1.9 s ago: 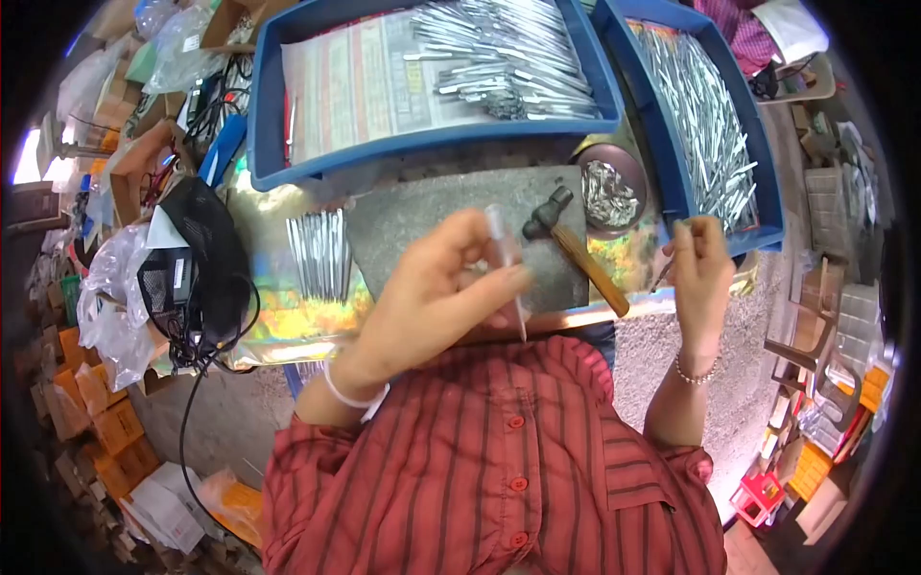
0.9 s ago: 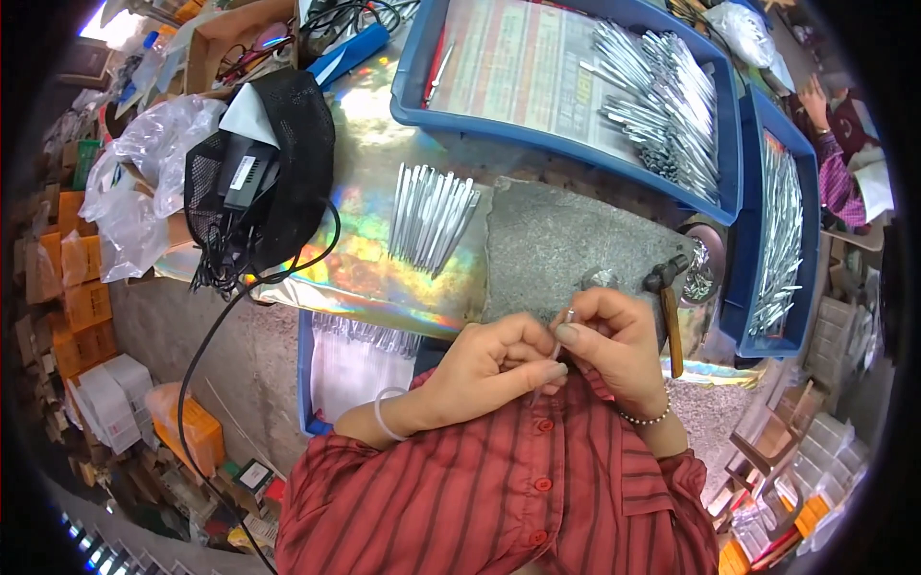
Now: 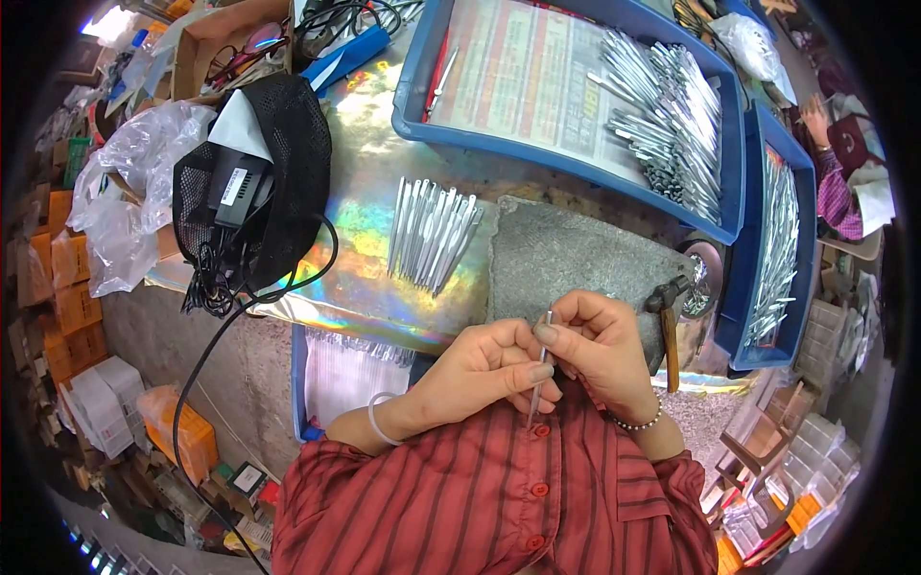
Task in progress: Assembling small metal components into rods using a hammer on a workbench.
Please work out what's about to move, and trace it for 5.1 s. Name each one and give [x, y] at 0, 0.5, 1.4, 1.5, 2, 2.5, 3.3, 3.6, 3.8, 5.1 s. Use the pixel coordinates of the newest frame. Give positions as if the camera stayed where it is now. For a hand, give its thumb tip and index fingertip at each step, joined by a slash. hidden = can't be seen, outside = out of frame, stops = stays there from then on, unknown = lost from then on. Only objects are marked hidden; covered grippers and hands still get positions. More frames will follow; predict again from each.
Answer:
single silver metal rod: [540, 368] [497, 331] hidden hidden hidden hidden hidden hidden hidden hidden
bundle of silver metal rods: [432, 234] [432, 234] [441, 212] [425, 197] [419, 172] [409, 183] [467, 201] [461, 203] [441, 182] [600, 300]
left hand: [540, 366]/[543, 358] [483, 318]/[488, 308] [447, 243]/[432, 191] [415, 244]/[418, 192] [397, 187]/[401, 169] [389, 215]/[386, 184] [442, 206]/[452, 179] [430, 212]/[445, 181] [419, 215]/[420, 174] [603, 303]/[601, 253]
right hand: [548, 331]/[548, 332] [581, 334]/[575, 323] [566, 372]/[564, 358] [565, 376]/[563, 361] [576, 389]/[574, 376] [559, 392]/[558, 379] [542, 383]/[540, 366] [541, 388]/[539, 372] [543, 385]/[542, 370] [533, 331]/[610, 234]

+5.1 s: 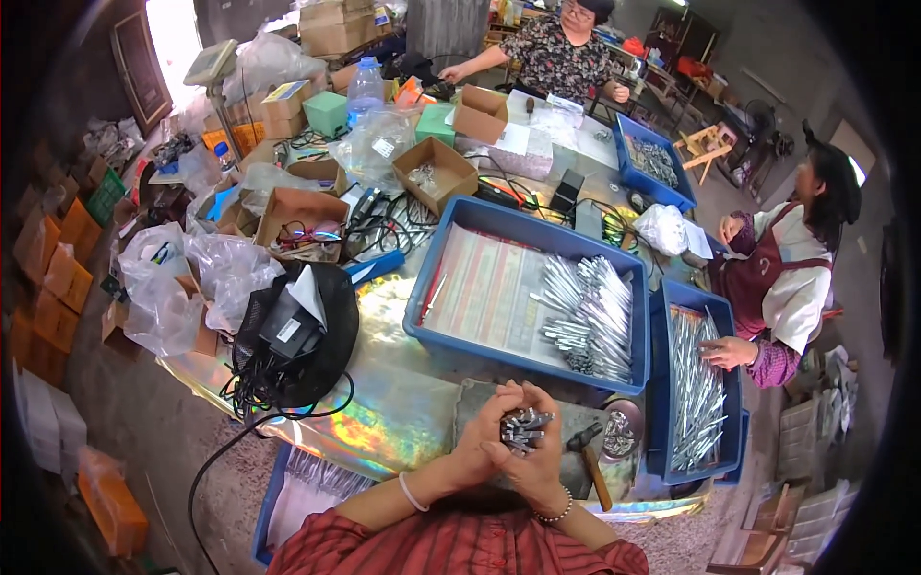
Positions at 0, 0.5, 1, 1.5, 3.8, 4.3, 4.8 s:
bundle of silver metal rods: [524, 428] [521, 429] [516, 439] [495, 495] [500, 432] [503, 435] [502, 444]
left hand: [529, 434]/[526, 404] [530, 439]/[525, 388] [526, 449]/[525, 390] [537, 498]/[534, 496] [516, 435]/[516, 440] [524, 438]/[521, 437] [521, 446]/[520, 440]
right hand: [481, 446]/[526, 387] [487, 447]/[557, 376] [491, 465]/[550, 382] [526, 470]/[517, 442] unknown

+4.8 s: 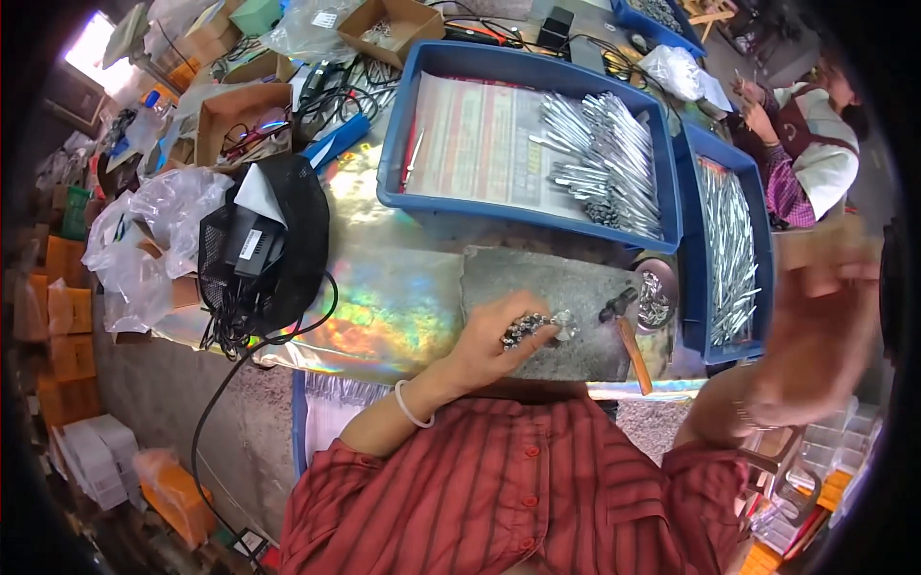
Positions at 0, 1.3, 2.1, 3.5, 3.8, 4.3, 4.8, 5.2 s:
bundle of silver metal rods: [525, 331] [477, 383] [503, 327] [570, 344] [578, 334] [560, 338] [495, 376] [487, 389]
left hand: [548, 330]/[546, 323] [499, 387]/[498, 388] [530, 331]/[525, 327] [583, 357]/[589, 338] [589, 346]/[593, 333] [566, 348]/[574, 338] [504, 386]/[512, 363] [501, 402]/[507, 384]
right hand: [870, 289]/[854, 275] [691, 524]/[649, 546] [566, 370]/[557, 333] [576, 326]/[545, 320] [578, 318]/[561, 316] [559, 320]/[545, 325] [491, 354]/[472, 361] [484, 378]/[465, 379]

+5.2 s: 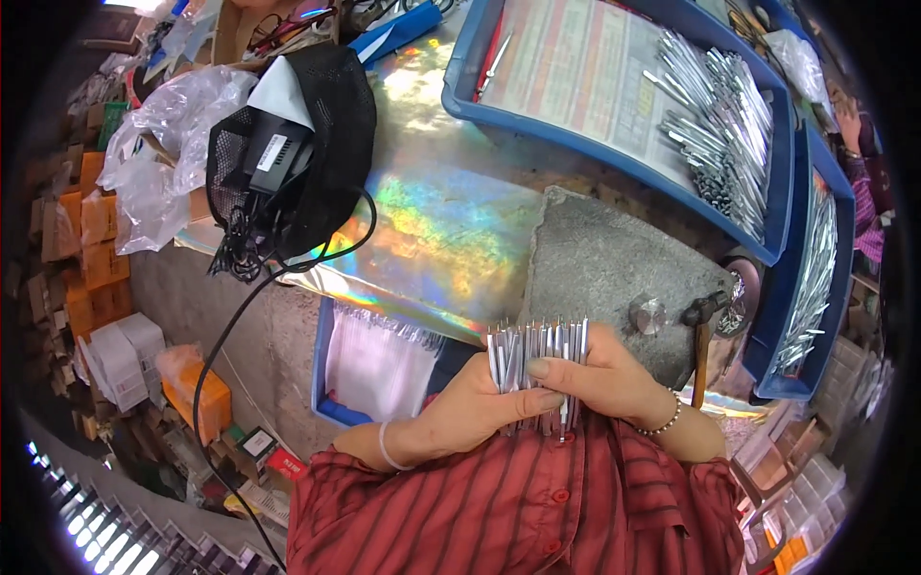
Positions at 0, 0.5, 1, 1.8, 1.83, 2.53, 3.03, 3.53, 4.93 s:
bundle of silver metal rods: [537, 374] [533, 347] [545, 335] [611, 356] [612, 356] [607, 358] [610, 363] [617, 361] [608, 364]
left hand: [548, 392]/[560, 370] [538, 358]/[556, 334] [547, 347]/[566, 327] [609, 366]/[627, 354] [610, 367]/[627, 354] [603, 367]/[622, 356] [603, 375]/[620, 353] [616, 380]/[629, 353] [597, 393]/[610, 364]
right hand: [538, 365]/[514, 357] [545, 325]/[519, 335] [550, 326]/[527, 326] [628, 342]/[595, 341] [627, 343]/[595, 341] [619, 343]/[594, 338] [632, 342]/[600, 328] [630, 357]/[612, 335] [623, 357]/[611, 332]

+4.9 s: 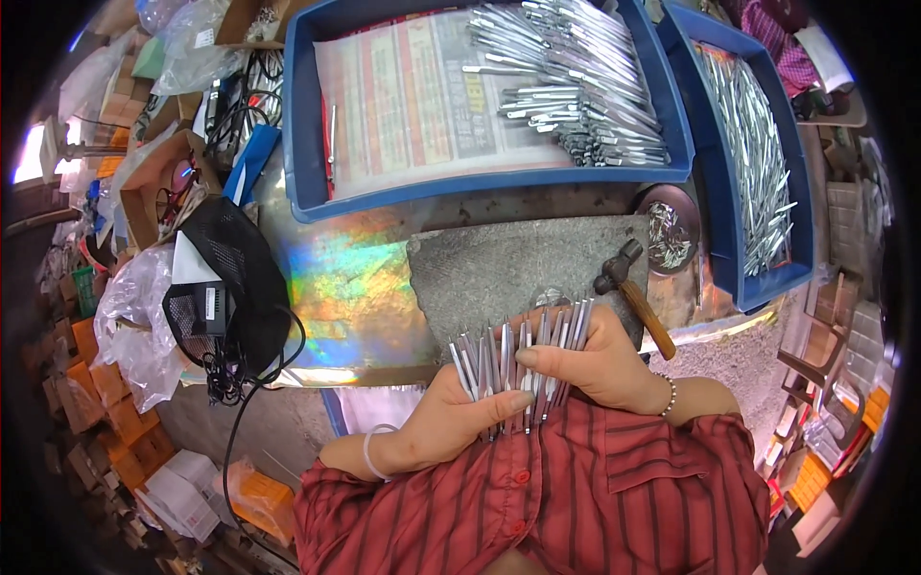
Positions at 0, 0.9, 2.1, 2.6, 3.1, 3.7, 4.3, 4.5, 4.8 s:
bundle of silver metal rods: [521, 368] [520, 366] [523, 357] [510, 364] [505, 368] [513, 366] [536, 363] stops
left hand: [522, 397]/[532, 364] [519, 388]/[524, 344] [507, 374]/[531, 343] [491, 386]/[518, 346] [487, 395]/[517, 350] [505, 385]/[529, 351] [529, 388]/[545, 348] [539, 392]/[557, 355] [537, 390]/[554, 357]
right hand: [527, 360]/[510, 339] [539, 337]/[506, 327] [545, 336]/[519, 321] [533, 331]/[507, 321] [522, 355]/[510, 327] [521, 371]/[516, 337] [540, 363]/[534, 341] stops

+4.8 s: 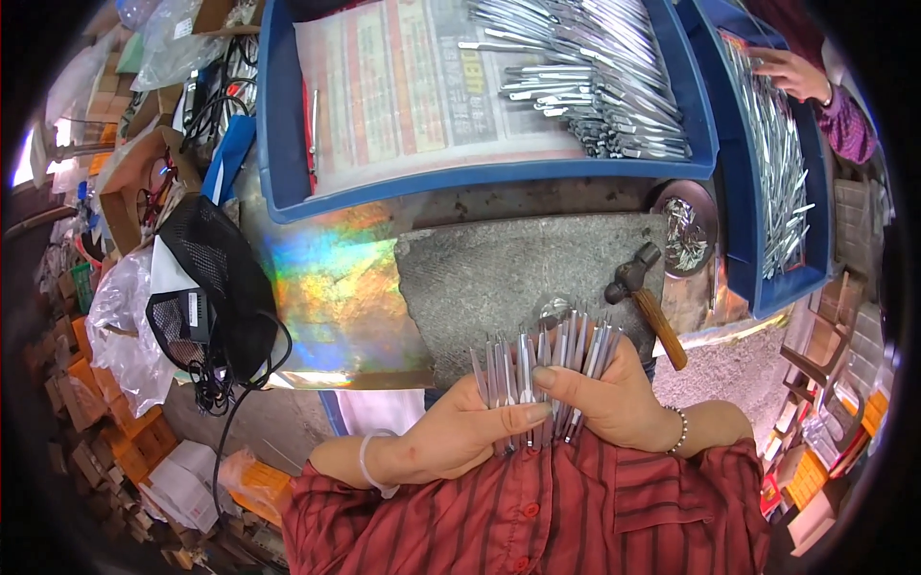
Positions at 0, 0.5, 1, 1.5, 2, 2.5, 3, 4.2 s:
bundle of silver metal rods: [543, 381] [531, 392] [523, 399] [512, 413] [501, 423] [469, 430] [439, 447] [402, 357]
left hand: [536, 411]/[557, 373] [528, 412]/[548, 378] [524, 418]/[541, 390] [508, 430]/[533, 399] [497, 439]/[523, 406] [466, 448]/[488, 407] [457, 462]/[467, 435] [419, 367]/[409, 362]
right hand: [543, 381]/[535, 355] [533, 381]/[529, 365] [521, 389]/[520, 368] [512, 400]/[511, 377] [500, 412]/[500, 392] [468, 419]/[461, 402] [437, 446]/[429, 413] [441, 394]/[437, 391]

